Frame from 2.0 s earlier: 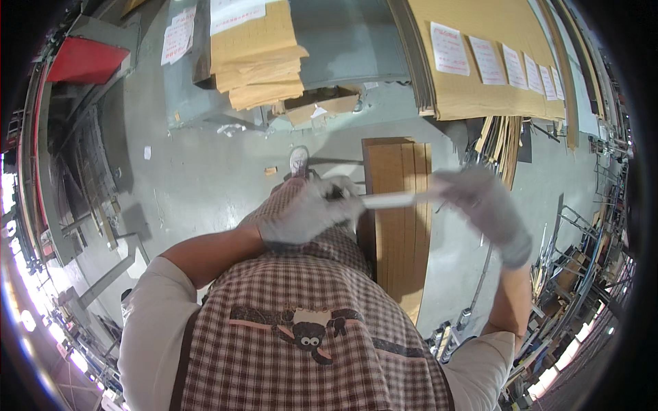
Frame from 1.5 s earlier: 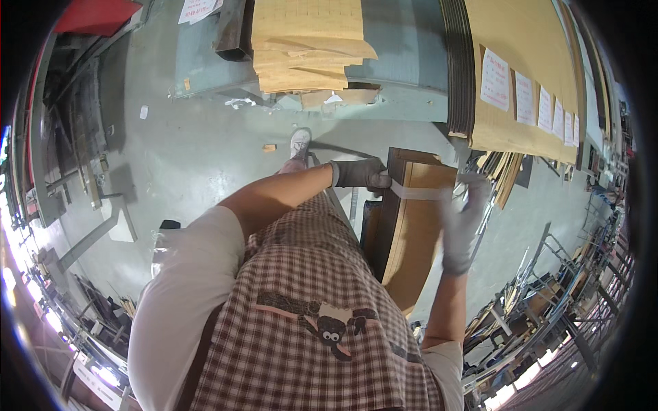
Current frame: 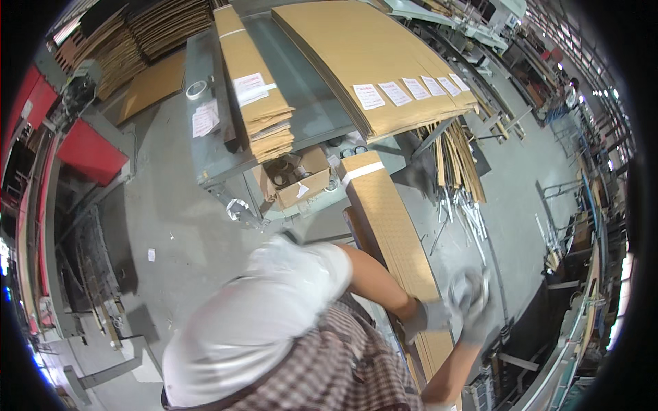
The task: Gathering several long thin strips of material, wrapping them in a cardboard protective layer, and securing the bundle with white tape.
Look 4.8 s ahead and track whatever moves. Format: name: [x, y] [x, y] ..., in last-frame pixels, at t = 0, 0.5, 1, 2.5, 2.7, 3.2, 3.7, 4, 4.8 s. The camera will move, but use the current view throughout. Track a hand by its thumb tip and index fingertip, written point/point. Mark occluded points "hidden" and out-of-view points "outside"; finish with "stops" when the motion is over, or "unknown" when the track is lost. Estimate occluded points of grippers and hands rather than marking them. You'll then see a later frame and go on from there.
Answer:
white tape roll: [466, 292] outside hidden hidden hidden [266, 319] [392, 277] [405, 225] [309, 102]
long bundle of brown cardboard strips: [401, 252] [403, 315] [355, 278] [291, 296] [291, 296] [246, 325] [255, 222] [311, 125] [263, 68]
left hand: [413, 341]/[417, 323] [371, 342]/[418, 314] [306, 327]/[298, 264] [278, 332]/[248, 281] [274, 334]/[251, 280] [241, 312]/[259, 298] [290, 256]/[274, 237] [331, 162]/[314, 148] [299, 210]/[305, 206]
right hand: [483, 285]/[470, 269] outside/[508, 400] [333, 322]/[344, 281] [305, 327]/[294, 263] [306, 329]/[297, 269] [270, 353]/[248, 297] [389, 314]/[374, 263] [390, 252]/[388, 211] [297, 111]/[298, 111]

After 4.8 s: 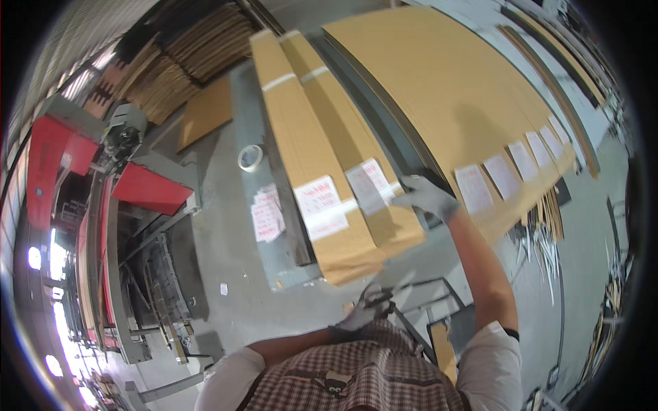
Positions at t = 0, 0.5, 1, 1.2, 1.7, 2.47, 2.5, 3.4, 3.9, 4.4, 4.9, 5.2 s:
white tape roll: [409, 185] [494, 341] [523, 242] [497, 158] [487, 157] [439, 303] [435, 301] [506, 285] [504, 245] [478, 270] [449, 293] [457, 289]
long bundle of brown cardboard strips: [344, 128] [428, 223] stops
long bundle of brown cardboard strips: [416, 113] [416, 113] [417, 123] [420, 123] [461, 201] [475, 227] [475, 227] [475, 227] [473, 226] [490, 268] stops
left hand: [386, 303]/[392, 295] [443, 226]/[430, 214] [451, 195]/[418, 199] [444, 196]/[423, 197] [467, 289]/[456, 282] [457, 308]/[454, 309] [455, 304]/[453, 305] [503, 303]/[499, 288] [484, 265]/[468, 243] [494, 283]/[468, 260] [462, 293]/[458, 292] [468, 289]/[466, 290]
right hand: [395, 201]/[394, 192] [492, 331]/[499, 332] [514, 258]/[515, 245] [484, 175]/[481, 169] [478, 170]/[472, 163] [518, 276]/[509, 266] [515, 270]/[508, 263] [506, 298]/[502, 266] [503, 249]/[502, 247] [513, 275]/[507, 269] [511, 263]/[503, 254] [496, 272]/[499, 254]

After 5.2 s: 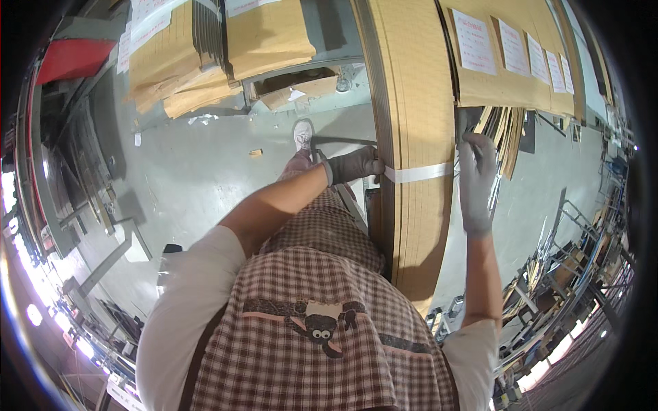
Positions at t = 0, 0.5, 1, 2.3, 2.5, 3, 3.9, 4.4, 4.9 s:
white tape roll: [374, 164] [448, 192] [461, 138] [382, 166] [360, 168] [445, 183] [335, 351] [328, 343] [341, 310]
long bundle of brown cardboard strips: [422, 159] [422, 159] [422, 172] [415, 249] [415, 249] [415, 249] [383, 302] [348, 353] [284, 253]
left hand: [387, 171]/[387, 172] [430, 211]/[434, 187] [424, 166]/[407, 116] [391, 178]/[400, 163] [362, 185]/[366, 175] [435, 202]/[442, 158] [362, 347]/[397, 338] [279, 315]/[343, 285] [257, 268]/[251, 211]
right hand: [430, 166]/[443, 145] [440, 210]/[446, 159] [452, 151]/[444, 143] [451, 157]/[452, 148] [400, 187]/[419, 172] [459, 191]/[459, 173] [355, 366]/[350, 346] [316, 356]/[346, 330] [298, 254]/[312, 220]

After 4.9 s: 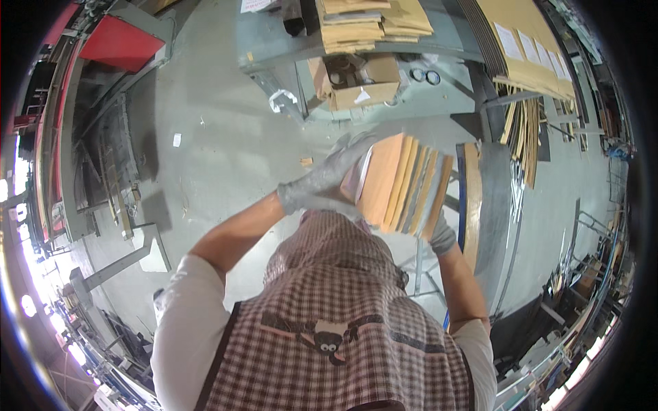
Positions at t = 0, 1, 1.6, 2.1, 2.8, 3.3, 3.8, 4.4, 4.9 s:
white tape roll: [471, 219] [484, 60] outside [505, 207] [522, 45] [518, 43] [530, 124] [467, 127] [529, 115]
long bundle of brown cardboard strips: [401, 185] outside outside outside stops
long bundle of brown cardboard strips: [499, 31] [499, 31] [499, 31] [499, 31] outside [505, 43] stops
left hand: [363, 215]/[375, 137] outside outside [475, 58]/[450, 46] [470, 46]/[441, 43] [496, 111]/[466, 100] [517, 132]/[514, 130] [478, 123]/[480, 130] [528, 134]/[528, 119]
right hand: [395, 209]/[402, 179] [456, 73]/[449, 34] [415, 0]/outside [499, 196]/[497, 207] [510, 44]/[508, 35] [509, 44]/[504, 30] [537, 139]/[526, 113] [520, 106]/[523, 102] [532, 115]/[524, 90]

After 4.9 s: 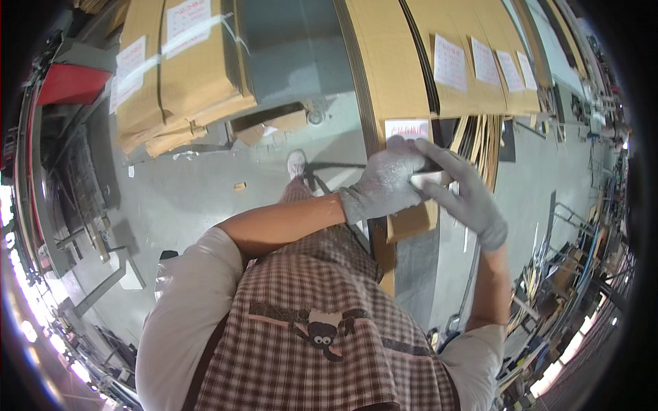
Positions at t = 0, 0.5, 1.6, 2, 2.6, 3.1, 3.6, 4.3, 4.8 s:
white tape roll: [430, 177] [436, 142] [365, 176] [365, 177] [447, 139] [450, 175] [359, 171] [417, 168] [445, 153]
long bundle of brown cardboard strips: [396, 87] [397, 97] [408, 172] [408, 172] [414, 167] [414, 223] [421, 233] stops
left hand: [429, 198]/[435, 175] [404, 157]/[387, 129] [376, 169]/[378, 169] [369, 183]/[375, 174] [418, 145]/[388, 103] [403, 188]/[374, 161] [375, 179]/[372, 172] [405, 183]/[408, 168] [432, 190]/[443, 143]
right hand: [425, 187]/[425, 140] [430, 145]/[428, 145] [418, 156]/[416, 145] [387, 188]/[405, 165] [435, 136]/[430, 136] [446, 186]/[442, 175] [430, 169]/[424, 155] [408, 188]/[417, 157] [429, 156]/[432, 155]

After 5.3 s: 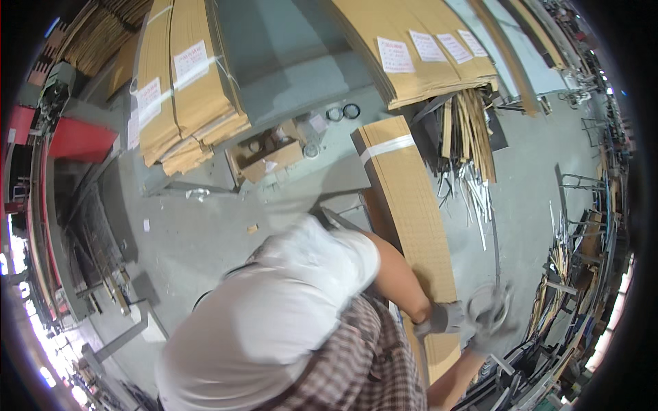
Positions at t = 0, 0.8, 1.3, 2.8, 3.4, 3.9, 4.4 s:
white tape roll: [487, 306] [374, 315] hidden [302, 70] [456, 224] [461, 136] [416, 46]
long bundle of brown cardboard strips: [413, 236] [349, 287] [288, 254] [237, 24] [241, 28] stops
long bundle of brown cardboard strips: [380, 36] [380, 36] [380, 36] [380, 36] [380, 36] [362, 1] [394, 36]
left hand: [434, 329]/[458, 318] [319, 310]/[350, 251] [261, 272]/[255, 235] [277, 162]/[288, 158] [358, 103]/[344, 90] [380, 72]/[350, 81] [395, 118]/[381, 116]
right hand: [501, 308]/[499, 289] [373, 319]/[389, 289] [300, 276]/[312, 234] [274, 79]/[276, 76] [442, 206]/[450, 211] [451, 145]/[455, 140] [406, 57]/[399, 44]

